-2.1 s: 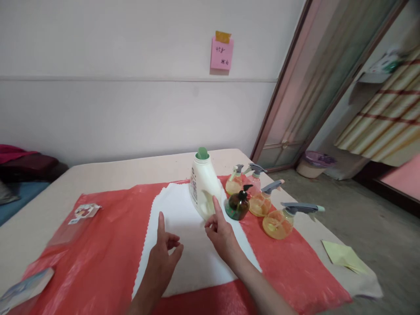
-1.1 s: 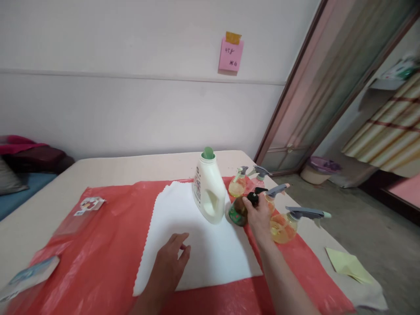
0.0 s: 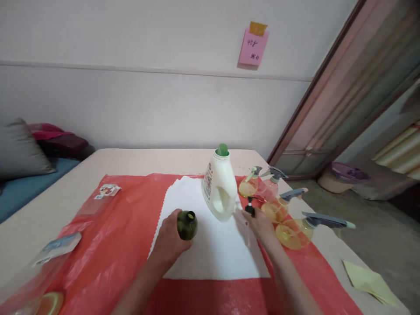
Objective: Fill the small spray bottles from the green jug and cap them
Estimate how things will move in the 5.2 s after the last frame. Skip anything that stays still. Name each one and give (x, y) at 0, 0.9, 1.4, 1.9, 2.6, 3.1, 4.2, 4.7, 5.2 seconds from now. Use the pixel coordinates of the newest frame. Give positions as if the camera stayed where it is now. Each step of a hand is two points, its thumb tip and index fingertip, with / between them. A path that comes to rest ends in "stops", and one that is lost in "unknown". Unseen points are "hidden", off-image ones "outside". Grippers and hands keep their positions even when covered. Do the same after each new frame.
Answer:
pale green detergent jug: (220, 185) (245, 179) (244, 228) (226, 224) (206, 220) (205, 225) stops
dark green round bottle: (187, 226) (178, 234) (175, 239) (180, 237) (153, 206) (139, 190) (147, 170) (168, 165) (162, 164)
black pump head with tube: (250, 208) (239, 212) stops
left hand: (187, 240)/(182, 213) (181, 246)/(173, 209) (220, 251)/(200, 207) (183, 251)/(172, 212) (158, 217)/(146, 184) (130, 201)/(151, 174) (133, 181)/(163, 174) (155, 177)/(178, 182) (166, 184)/(186, 191)
right hand: (242, 208)/(252, 214) (249, 198)/(254, 196) (267, 223)/(269, 205) unknown

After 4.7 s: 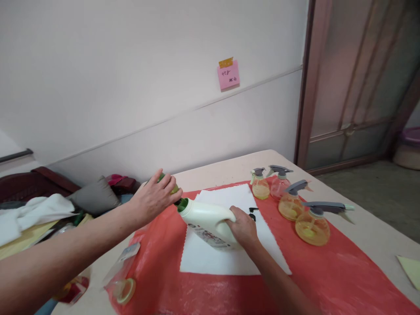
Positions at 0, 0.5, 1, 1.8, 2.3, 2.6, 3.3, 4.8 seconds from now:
pale green detergent jug: (211, 224) (211, 222) (214, 215) (207, 202) stops
dark green round bottle: (168, 186) (165, 185) (160, 193) (187, 226) (212, 240) (219, 245) (217, 242) (199, 229)
black pump head with tube: (253, 214) (253, 214) (253, 214) (253, 214) (267, 191) (236, 203) (227, 214) (197, 215)
left hand: (164, 193)/(180, 194) (173, 197)/(187, 199) (162, 201)/(161, 182) (194, 226)/(182, 214) (214, 254)/(205, 223) (220, 262)/(213, 227) (217, 257)/(212, 226) (205, 234)/(193, 218)
right hand: (228, 217)/(229, 219) (228, 216)/(230, 219) (229, 212)/(234, 215) (246, 207)/(249, 207) (255, 194)/(265, 186) (230, 211)/(235, 201) (224, 224)/(221, 215) (205, 235)/(200, 218)

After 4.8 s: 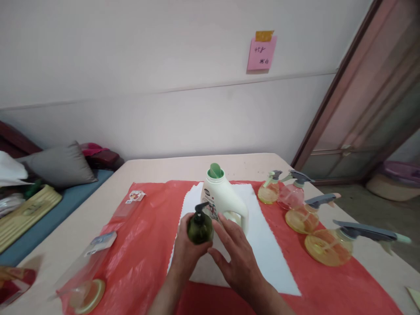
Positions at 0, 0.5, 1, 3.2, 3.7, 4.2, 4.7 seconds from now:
pale green detergent jug: (222, 198) (224, 204) stops
dark green round bottle: (199, 229) (177, 196) (180, 198) stops
black pump head with tube: (200, 213) (171, 184) stops
ribbed yellow spray bottle: (328, 247) (328, 247) (328, 247) hidden (185, 208) (180, 183) (180, 178)
gray spray head with green nozzle: (366, 232) (366, 232) (366, 232) (389, 207) (276, 202) (258, 204) (256, 205)
left hand: (209, 239)/(193, 215) (181, 191)/(172, 187) (189, 204)/(161, 191) unknown
right hand: (215, 244)/(213, 223) (242, 228)/(242, 216) (288, 220)/(286, 216) (403, 208)/(355, 207) (262, 206)/(257, 210) (248, 212)/(247, 216) (246, 215)/(247, 219)

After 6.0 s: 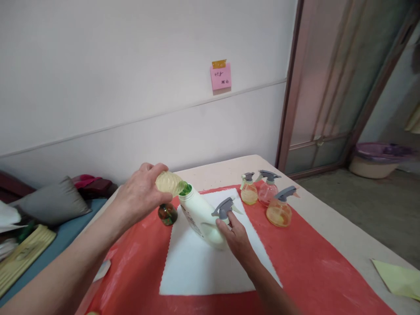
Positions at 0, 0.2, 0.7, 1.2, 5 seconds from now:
ribbed yellow spray bottle: (168, 183) (173, 179) (180, 170) (173, 179) (163, 232)
gray spray head with green nozzle: (224, 208) (223, 208) (223, 205) (226, 204) (161, 213)
left hand: (169, 192)/(168, 175) (172, 188)/(172, 171) (178, 180)/(181, 165) (174, 187)/(170, 169) (183, 244)/(150, 231)
right hand: (218, 218)/(220, 221) (219, 218)/(221, 221) (221, 214)/(224, 219) (224, 213)/(228, 219) (279, 188)/(281, 190)

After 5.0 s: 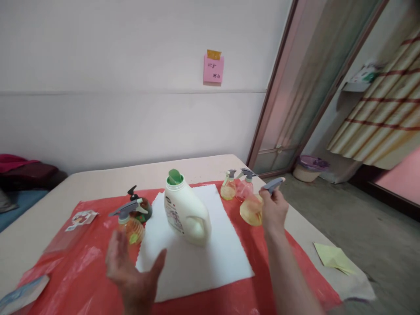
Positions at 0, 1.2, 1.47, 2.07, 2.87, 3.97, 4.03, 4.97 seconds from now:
smooth yellow spray bottle: (253, 211) (193, 278) (159, 249) (148, 197) (159, 183) (177, 155) (178, 154) (167, 244)
gray spray head with pink nozzle: (272, 186) (235, 206) (250, 197) (266, 187) (265, 188) (267, 187) (268, 188) (271, 187)
left hand: (164, 246)/(119, 233) (167, 257)/(195, 250) (149, 243)/(155, 231) (146, 194)/(125, 187) (162, 186)/(142, 169) (181, 164)/(172, 138) (183, 163)/(172, 138) (153, 247)/(160, 243)
right hand: (261, 185)/(261, 187) (244, 219)/(235, 206) unknown

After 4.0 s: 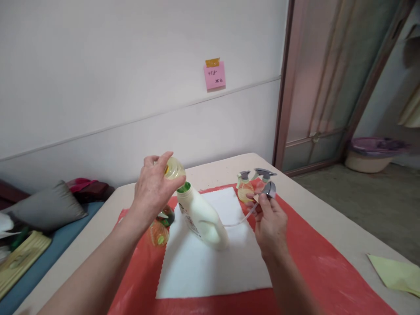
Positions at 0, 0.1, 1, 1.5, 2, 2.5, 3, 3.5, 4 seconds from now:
smooth yellow spray bottle: (173, 170) (174, 169) (178, 245) (200, 255) (189, 256) (190, 255) (189, 253) (183, 260) (192, 260)
gray spray head with pink nozzle: (268, 190) (268, 190) (264, 190) (248, 193) (195, 229) (203, 226) (203, 227) (204, 237) (204, 238)
left hand: (182, 175)/(173, 154) (183, 174)/(174, 154) (168, 247)/(176, 244) (202, 267)/(191, 238) (192, 268)/(179, 240) (190, 268)/(177, 241) (190, 260)/(177, 241) (190, 262)/(169, 243) (195, 275)/(179, 243)
right hand: (260, 192)/(255, 194) (261, 192)/(256, 193) (259, 192)/(251, 190) (244, 199)/(238, 197) (187, 241)/(184, 231) (197, 243)/(193, 233) (191, 237)/(192, 230) (187, 255)/(184, 237) (190, 247)/(188, 228)

